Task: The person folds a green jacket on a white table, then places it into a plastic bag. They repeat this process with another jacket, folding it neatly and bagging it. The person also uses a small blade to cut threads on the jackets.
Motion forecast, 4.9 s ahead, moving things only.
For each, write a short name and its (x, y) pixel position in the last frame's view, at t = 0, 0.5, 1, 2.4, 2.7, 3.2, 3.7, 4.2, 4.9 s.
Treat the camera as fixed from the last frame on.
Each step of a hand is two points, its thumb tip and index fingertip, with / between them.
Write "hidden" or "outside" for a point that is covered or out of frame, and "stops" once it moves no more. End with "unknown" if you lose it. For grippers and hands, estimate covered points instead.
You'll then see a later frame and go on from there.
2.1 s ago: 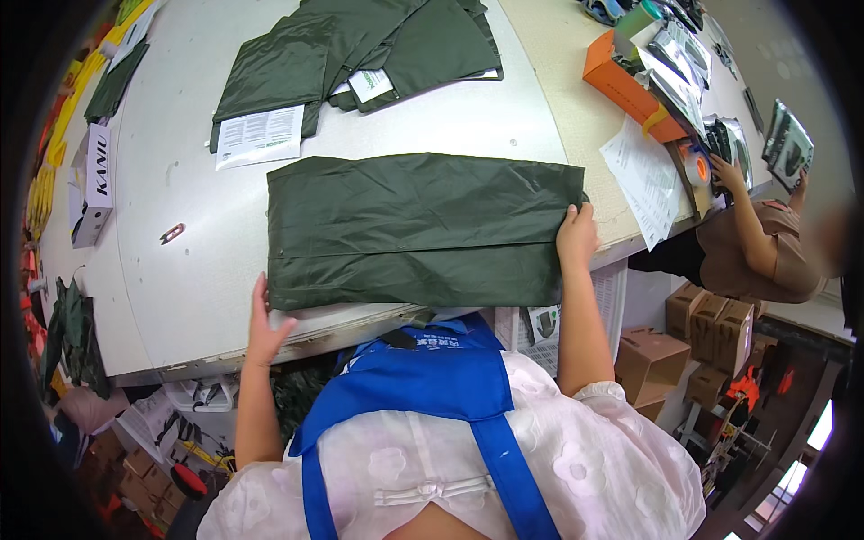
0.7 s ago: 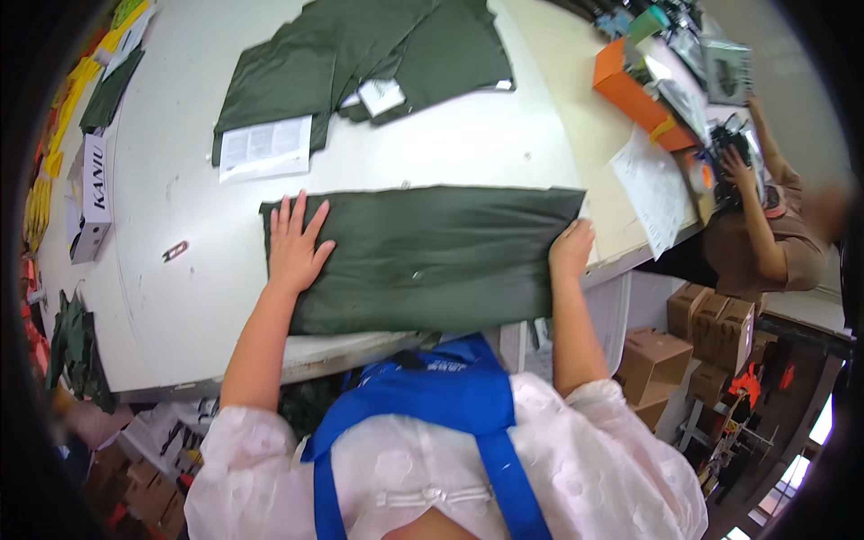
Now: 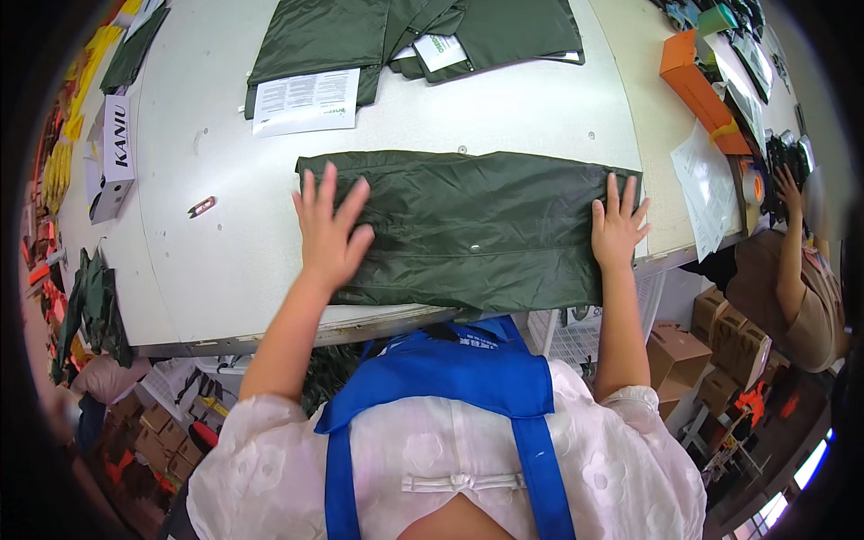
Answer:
dark green jacket: (470, 229) (468, 227) (581, 222) (488, 182) (460, 183) (432, 196) (390, 205) (406, 212) (410, 226)
left hand: (379, 235)/(373, 192) (327, 247)/(306, 223) (625, 318)/(649, 238) (410, 251)/(454, 235) (443, 249)/(425, 221) (409, 258)/(388, 229) (368, 273)/(352, 245) (375, 275)/(381, 258) (438, 276)/(435, 269)
right hand: (596, 203)/(615, 178) (546, 214)/(574, 178) (512, 214)/(507, 189) (546, 228)/(525, 220) (550, 240)/(542, 249) (493, 186)/(490, 187) (650, 106)/(655, 98) (459, 201)/(454, 204) (454, 211)/(457, 185)

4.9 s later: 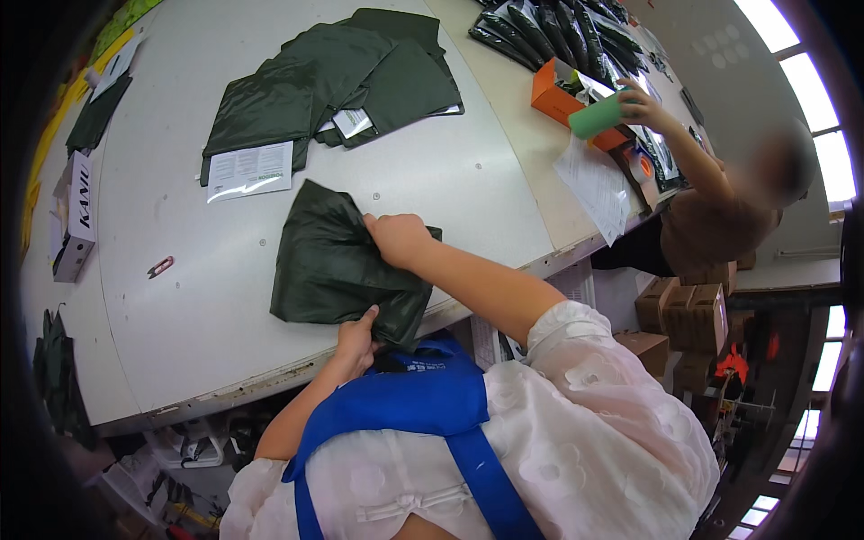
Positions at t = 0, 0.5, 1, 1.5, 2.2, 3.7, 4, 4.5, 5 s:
dark green jacket: (344, 267) (347, 277) (352, 275) (368, 322) (410, 210) (343, 309) (339, 272) (361, 268) (359, 253)
green plastic bag with printed front: (257, 126) (257, 126) (257, 126) (257, 126) (264, 183) (260, 244) (253, 248) (262, 253) (296, 209)
left hand: (374, 308)/(371, 307) (377, 312)/(398, 312) (370, 324)/(384, 315) (324, 315)/(328, 296) (246, 245)/(239, 237) (272, 293)/(274, 284) (274, 309)/(273, 297) (307, 320)/(302, 312) (311, 287)/(286, 280)
right hand: (378, 247)/(377, 227) (397, 326)/(371, 250) (408, 292)/(381, 242) (434, 323)/(405, 275) (447, 248)/(445, 222) (410, 296)/(377, 267) (389, 277)/(375, 245) (402, 274)/(392, 239) (401, 269)/(398, 245)

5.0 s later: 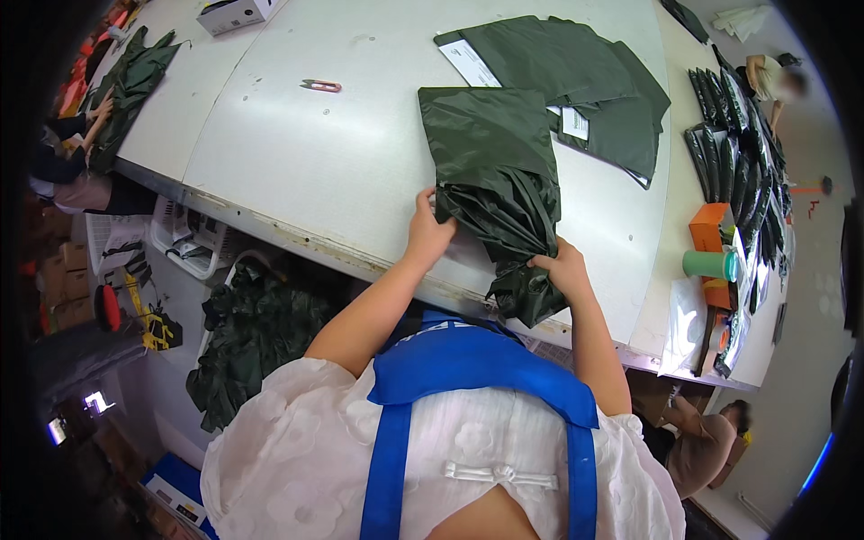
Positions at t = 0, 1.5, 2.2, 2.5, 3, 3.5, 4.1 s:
dark green jacket: (510, 223) (509, 253) (529, 245) (542, 243) (511, 261) (512, 257) (502, 259)
green plastic bag with printed front: (489, 146) (462, 162) (547, 159) (567, 168) (526, 182) (509, 171) (497, 170)
left hand: (451, 213)/(432, 190) (531, 197)/(532, 191) (492, 226)/(495, 188) (498, 245)/(507, 218) (481, 250)/(496, 235) (485, 253)/(495, 227) (478, 259)/(478, 226)
right hand: (535, 263)/(543, 243) (519, 273)/(539, 229) (544, 235)/(560, 221) (564, 214)/(565, 205) (534, 222)/(548, 215) (528, 204)/(530, 191) (480, 191)/(487, 158)

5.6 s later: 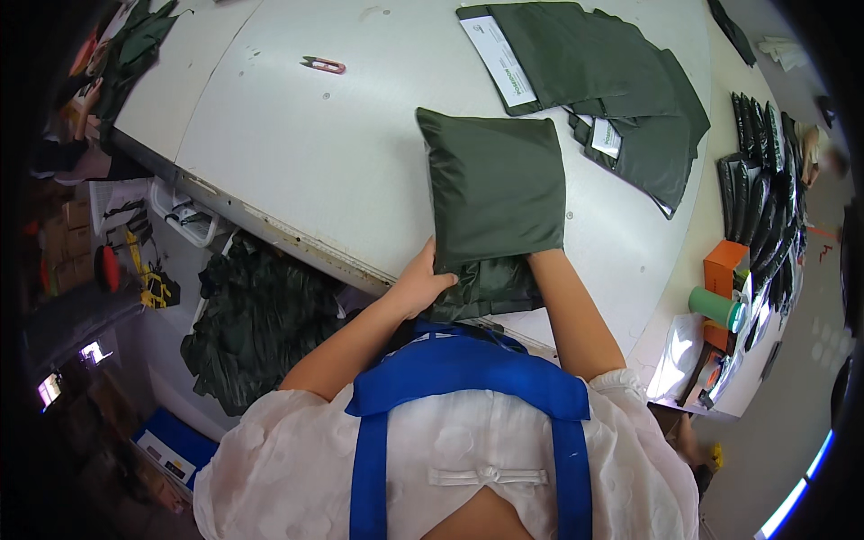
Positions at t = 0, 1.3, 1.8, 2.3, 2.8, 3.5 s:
dark green jacket: (486, 281) (509, 255) (513, 282) (527, 286) (534, 291) (526, 284)
green plastic bag with printed front: (494, 192) (551, 304) (554, 318) (566, 328) (571, 329) (552, 325)
left hand: (459, 279)/(452, 233) (487, 228)/(485, 213) (508, 259)/(508, 252) (518, 253)/(514, 245) (527, 264)/(526, 259) (521, 267)/(524, 268)
right hand: (493, 198)/(498, 171) (550, 231)/(570, 207) (550, 245)/(554, 220) (566, 257)/(569, 237) (565, 270)/(561, 243) (567, 271)/(569, 245)

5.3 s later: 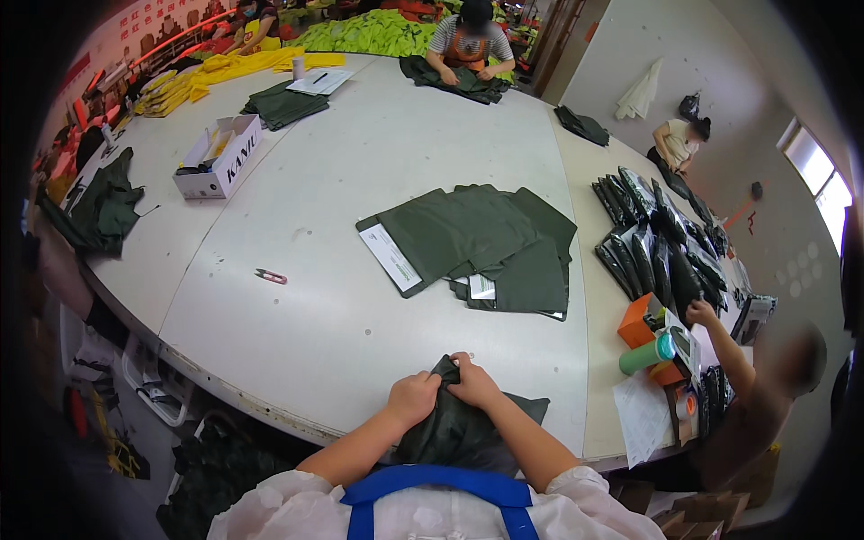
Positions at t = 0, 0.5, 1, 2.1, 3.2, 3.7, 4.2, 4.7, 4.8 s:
dark green jacket: (445, 412) (439, 415) (438, 424) (454, 382) (450, 387) (450, 375) hidden hidden hidden
green plastic bag with printed front: (479, 429) (483, 433) (482, 431) (490, 389) (478, 383) (476, 383) (467, 387) (478, 389) (483, 393)
left hand: (437, 386)/(432, 387) (432, 375)/(427, 373) (435, 381)/(431, 382) (435, 394)/(432, 395) (426, 407)/(419, 407) (426, 411)/(419, 409) (422, 374)/(412, 367) (449, 387)/(444, 386) (453, 390)/(448, 388)
right hand: (449, 385)/(456, 357) (440, 383)/(454, 357) (447, 378)/(458, 357) (458, 411)/(467, 386) (443, 421)/(438, 401) (436, 416)/(439, 400) (430, 400)/(437, 363) (454, 411)/(470, 373) (453, 417)/(473, 377)

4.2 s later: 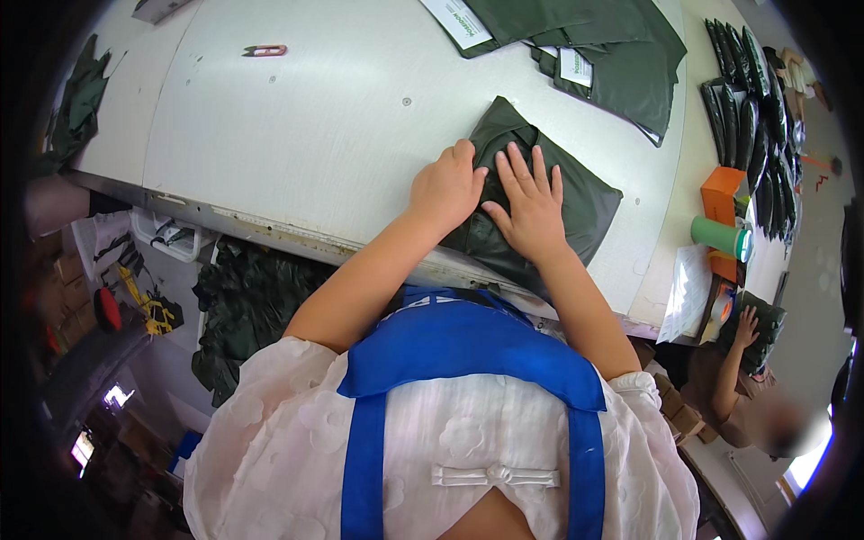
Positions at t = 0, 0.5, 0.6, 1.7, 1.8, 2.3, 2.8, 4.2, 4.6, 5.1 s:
green plastic bag with printed front: (540, 200) (551, 204) (556, 209) (561, 216) (568, 213) (559, 202) (560, 198) (594, 396) (585, 370) (541, 342)
left hand: (480, 170)/(466, 158) (513, 193)/(507, 189) (517, 197)/(511, 193) (525, 192)/(519, 190) (525, 193)/(522, 189) (512, 234)/(517, 226) (524, 237)/(531, 212) (551, 436)/(589, 417) (546, 380)/(560, 364) (403, 334)/(402, 313)
right hand: (486, 207)/(504, 158) (515, 228)/(544, 179) (510, 234)/(545, 185) (512, 234)/(513, 230) (517, 222)/(519, 220) (526, 162)/(529, 164) (550, 146)/(563, 130) (586, 430)/(595, 417) (580, 400)/(576, 393) (535, 338)/(541, 332)

